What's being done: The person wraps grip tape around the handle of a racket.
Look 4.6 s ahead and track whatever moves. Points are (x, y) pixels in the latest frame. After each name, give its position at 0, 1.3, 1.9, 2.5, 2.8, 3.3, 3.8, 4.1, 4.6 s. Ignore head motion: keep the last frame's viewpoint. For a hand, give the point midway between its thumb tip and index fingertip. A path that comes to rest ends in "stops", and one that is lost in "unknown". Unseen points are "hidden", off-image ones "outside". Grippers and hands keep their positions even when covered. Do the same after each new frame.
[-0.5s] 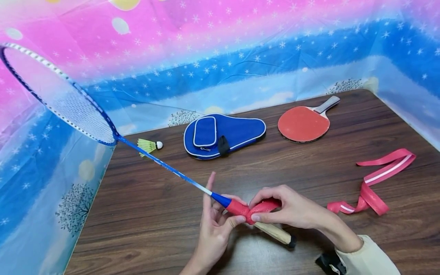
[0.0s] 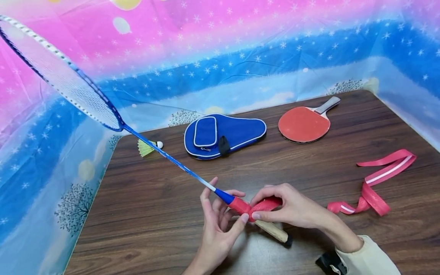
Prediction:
blue and white badminton racket: (136, 134) (138, 132) (137, 133) (133, 128) (124, 130) (121, 132) (134, 132) (133, 134) (125, 138)

